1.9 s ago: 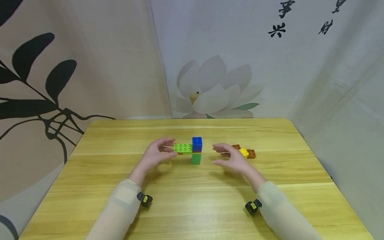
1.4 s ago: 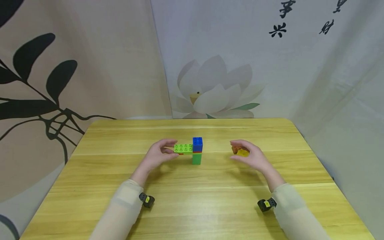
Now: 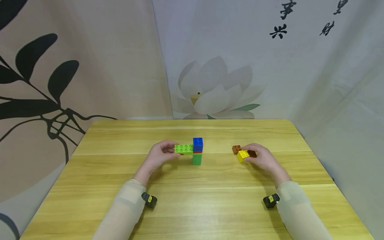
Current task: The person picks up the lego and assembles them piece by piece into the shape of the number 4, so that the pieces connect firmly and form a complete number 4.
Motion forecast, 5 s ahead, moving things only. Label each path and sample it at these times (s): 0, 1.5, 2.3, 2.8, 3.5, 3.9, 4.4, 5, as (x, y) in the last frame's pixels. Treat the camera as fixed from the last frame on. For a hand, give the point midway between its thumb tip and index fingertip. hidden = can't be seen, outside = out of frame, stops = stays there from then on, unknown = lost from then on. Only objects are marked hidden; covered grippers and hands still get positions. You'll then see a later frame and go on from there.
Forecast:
yellow lego brick: (243, 156) (198, 132) (182, 141) (179, 144) stops
right hand: (239, 153) (195, 131) (178, 140) (175, 143) stops

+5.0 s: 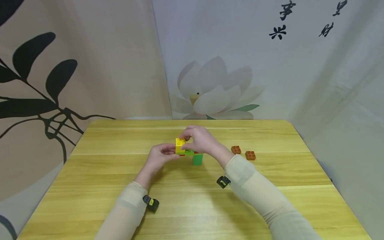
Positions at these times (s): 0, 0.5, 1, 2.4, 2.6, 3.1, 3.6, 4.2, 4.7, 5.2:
right hand: (176, 144) (176, 144) (177, 144) (177, 143) (185, 140) (219, 141) (240, 146) (247, 151) stops

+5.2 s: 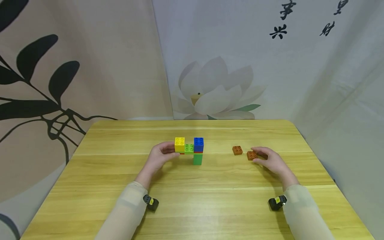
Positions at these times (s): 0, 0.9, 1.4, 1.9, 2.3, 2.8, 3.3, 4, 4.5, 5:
brown lego brick: (252, 155) (246, 151) (228, 144) (208, 138) (202, 138) (200, 139) stops
right hand: (249, 154) (243, 150) (226, 143) (205, 137) (199, 137) (197, 138) stops

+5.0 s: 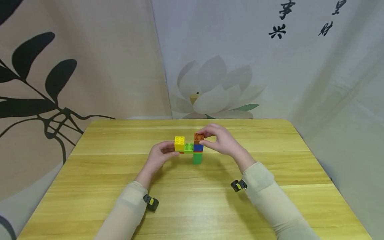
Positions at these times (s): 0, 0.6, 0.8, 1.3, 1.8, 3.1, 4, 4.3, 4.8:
brown lego brick: (235, 150) (235, 150) (235, 150) (235, 150) (235, 150) (237, 150) (228, 142) (219, 133) (197, 131)
right hand: (195, 138) (199, 137) (204, 138) (217, 145) (227, 146) (232, 148) (225, 141) (216, 132) (195, 131)

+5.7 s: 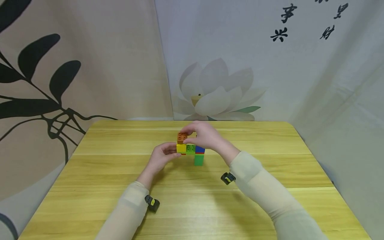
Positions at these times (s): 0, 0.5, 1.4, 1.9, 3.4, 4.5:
right hand: (178, 138) (178, 139) (179, 140) (180, 140) (202, 146) (202, 144)

